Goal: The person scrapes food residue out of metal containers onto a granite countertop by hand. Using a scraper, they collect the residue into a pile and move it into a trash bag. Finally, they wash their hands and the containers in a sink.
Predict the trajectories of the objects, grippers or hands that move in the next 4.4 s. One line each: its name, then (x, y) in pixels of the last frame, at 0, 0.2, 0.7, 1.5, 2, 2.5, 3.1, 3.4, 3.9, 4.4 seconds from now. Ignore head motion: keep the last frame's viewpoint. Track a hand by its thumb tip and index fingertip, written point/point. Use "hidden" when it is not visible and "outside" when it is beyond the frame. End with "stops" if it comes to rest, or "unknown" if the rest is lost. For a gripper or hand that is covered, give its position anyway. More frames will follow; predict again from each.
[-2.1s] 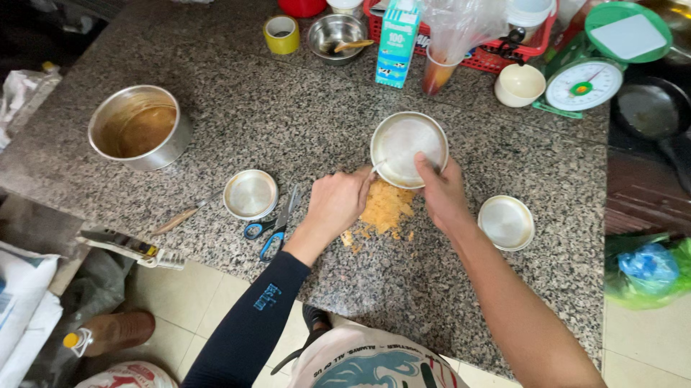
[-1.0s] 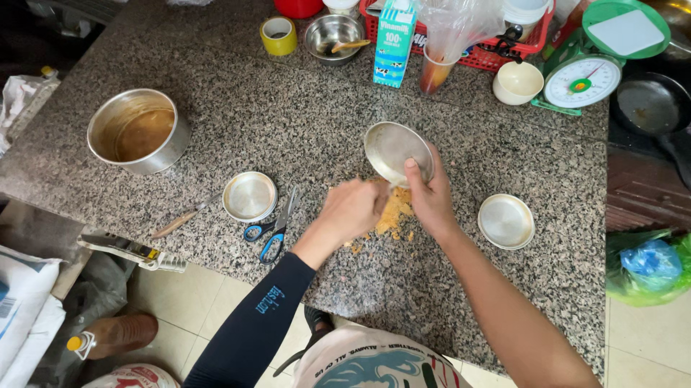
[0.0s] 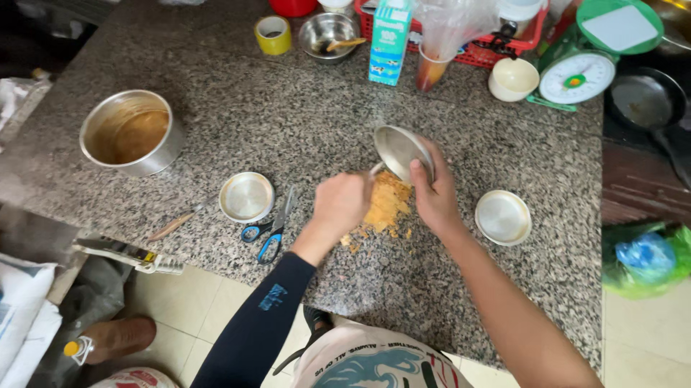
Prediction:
small white scraper: (376, 169) (366, 190) (395, 196) (244, 172) (223, 184) (222, 181) (364, 175) (375, 187) hidden hidden
small round metal pan: (404, 155) (434, 173) (528, 194) (507, 217) stops
small round metal pan: (246, 196) (246, 196) (246, 196) (246, 196) (246, 196) (268, 182) (394, 173) (399, 172) (388, 175) (387, 175)
left hand: (373, 182)/(365, 191) (365, 195)/(362, 198) (394, 202)/(392, 204) (249, 176)/(245, 178) (224, 196)/(217, 194) (233, 189)/(230, 195) (354, 189)/(348, 188) (367, 203)/(366, 200) (361, 201)/(359, 201) (370, 204)/(365, 208)
right hand: (415, 165)/(418, 141) (448, 191)/(444, 158) (534, 203)/(558, 197) (389, 172)/(389, 162) (302, 191)/(301, 185) (295, 203)/(298, 193) (400, 178)/(396, 177) (408, 174)/(406, 165) (399, 173)/(395, 163) (398, 175)/(393, 161)

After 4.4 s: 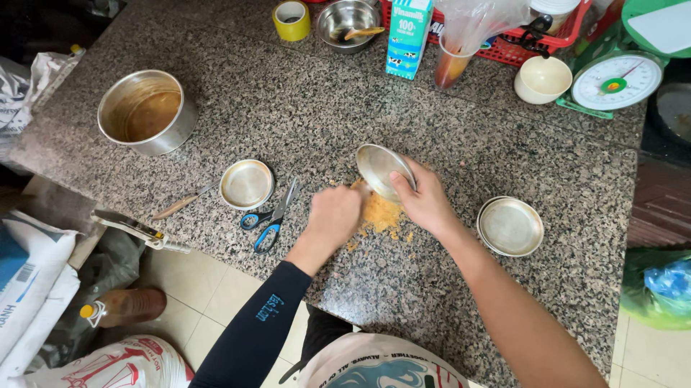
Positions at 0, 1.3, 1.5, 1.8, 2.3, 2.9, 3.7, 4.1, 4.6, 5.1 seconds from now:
small white scraper: hidden (394, 184) (412, 198) (422, 203) (223, 166) (226, 173) (210, 176) (203, 161) (206, 185) (318, 165)
small round metal pan: (385, 174) (472, 187) (533, 223) (516, 226) (516, 226) (516, 226) (516, 226) (516, 226) (516, 226) hidden
small round metal pan: (246, 184) (246, 184) (246, 184) (246, 184) (246, 184) (246, 184) (231, 183) (245, 155) (296, 158) (479, 202)
small round metal pan: hidden hidden hidden hidden hidden hidden (123, 155) (123, 155) (167, 169) (313, 159)
left hand: (363, 202)/(358, 206) (393, 192)/(395, 187) (413, 203)/(413, 202) (418, 213)/(419, 211) (231, 174)/(224, 172) (223, 179)/(216, 180) (210, 182)/(203, 184) (215, 168)/(220, 167) (213, 188)/(209, 195) (327, 171)/(315, 181)
right hand: (392, 174)/(390, 159) (517, 180)/(510, 178) (559, 224)/(566, 224) (549, 234)/(573, 222) (383, 173)/(384, 177) (307, 174)/(306, 174) (269, 187)/(271, 185) (258, 160)/(261, 147) (311, 159)/(317, 150) (495, 209)/(504, 203)

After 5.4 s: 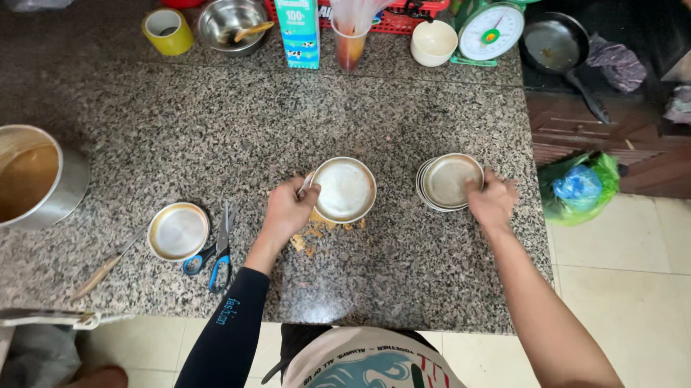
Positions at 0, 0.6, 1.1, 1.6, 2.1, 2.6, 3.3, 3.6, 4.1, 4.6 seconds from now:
small white scraper: (306, 184) (311, 169) (310, 196) (309, 195) (295, 189) (281, 182) (264, 182) (280, 172) (287, 179) (306, 191)
small round metal pan: (342, 190) (319, 209) (284, 180) (286, 179) (290, 186) (301, 172) (306, 190) (303, 226) (307, 167) (292, 183)
left hand: (315, 188)/(308, 196) (313, 177)/(301, 168) (295, 217)/(295, 216) (304, 206)/(299, 215) (294, 213)/(291, 214) (278, 195)/(275, 202) (274, 190)/(268, 192) (284, 184)/(277, 188) (293, 191)/(290, 198) (293, 210)/(293, 209)
right hand: (473, 180)/(488, 168) (328, 196)/(322, 196) (319, 167)/(314, 150) (318, 168)/(307, 163) (316, 169)/(306, 157) (325, 157)/(326, 144) (320, 163)/(318, 146) (315, 188)/(303, 167) (331, 156)/(322, 155) (321, 163)/(316, 163)

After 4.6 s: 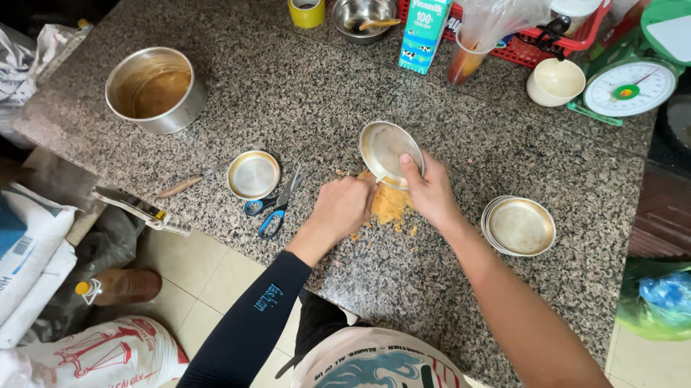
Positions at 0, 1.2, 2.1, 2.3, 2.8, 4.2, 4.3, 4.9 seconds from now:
small white scraper: (380, 179) (389, 183) (363, 165) (365, 168) (396, 193) (237, 165) (238, 163) (252, 132)
small round metal pan: (391, 155) (389, 154) (387, 159) (384, 164) (509, 198) (527, 229) stops
small round metal pan with brown rim: (253, 175) (253, 175) (253, 175) (253, 175) (253, 175) (253, 175) (253, 171) (305, 145)
left hand: (362, 192)/(361, 191) (376, 193)/(373, 195) (349, 184)/(349, 179) (354, 187)/(355, 184) (392, 199)/(388, 201) (235, 173)/(228, 171) (233, 170)/(228, 169) (268, 133)/(266, 138)
right hand: (404, 158)/(399, 156) (402, 159)/(397, 152) (400, 162)/(395, 154) (396, 164)/(391, 151) (524, 201)/(553, 189) (321, 164)/(319, 155) (317, 162)/(314, 154) (318, 146)/(314, 142)

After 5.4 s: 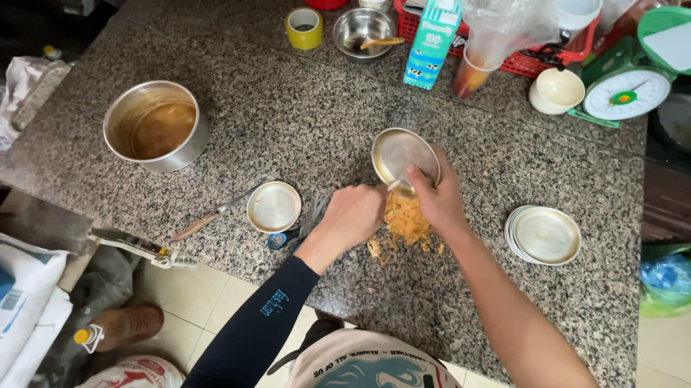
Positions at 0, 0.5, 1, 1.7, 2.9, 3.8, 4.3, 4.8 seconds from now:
small white scraper: (392, 186) (407, 199) (409, 207) (426, 208) (470, 172) (435, 212) (438, 213) (444, 218)
small round metal pan with brown rim: (405, 161) (418, 170) (427, 184) (437, 185) (498, 191) (438, 181) (441, 181) (460, 174)
left hand: (368, 203)/(372, 193) (396, 211)/(394, 210) (406, 223)/(404, 221) (424, 228)/(414, 235) (474, 182)/(462, 182) (416, 224)/(412, 225) (425, 224)/(417, 228) (442, 223)/(439, 219)
right hand: (410, 168)/(414, 150) (426, 179)/(416, 177) (435, 190)/(429, 182) (448, 196)/(441, 183) (519, 210)/(511, 190) (453, 192)/(446, 187) (455, 191)/(448, 180) (472, 186)/(467, 172)

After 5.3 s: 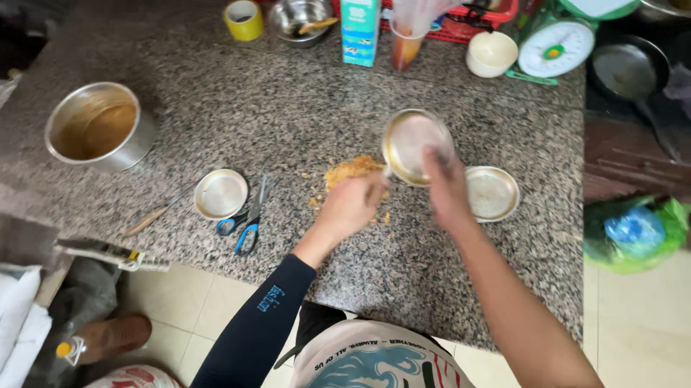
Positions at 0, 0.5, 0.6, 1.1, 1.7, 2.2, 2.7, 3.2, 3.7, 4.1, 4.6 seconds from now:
small white scraper: (385, 172) (400, 180) (374, 175) (177, 190) (196, 184) (223, 160) (326, 171) (331, 171) (327, 174) (336, 168) (338, 166)
small round metal pan with brown rim: (418, 148) (492, 186) (485, 191) stops
small round metal pan: (221, 194) (221, 194) (221, 194) (221, 194) (217, 198) (276, 164) (355, 151) (356, 151) (359, 147) (353, 147) (353, 144)
left hand: (382, 189)/(383, 191) (398, 191)/(398, 191) (374, 186)/(374, 187) (188, 196)/(179, 196) (188, 189)/(187, 192) (231, 163)/(227, 169) (319, 184)/(319, 181) (326, 195)/(330, 187) (329, 184)/(330, 183) (331, 186)/(332, 183) (337, 180)/(333, 182)
right hand: (429, 151)/(433, 139) (510, 192)/(535, 171) (503, 182)/(521, 166) (307, 158)/(304, 154) (257, 179)/(256, 177) (273, 157)/(268, 153) (359, 150)/(355, 147) (362, 151)/(358, 147) (364, 146)/(361, 140) (361, 149)/(358, 142) (362, 146)/(358, 145)

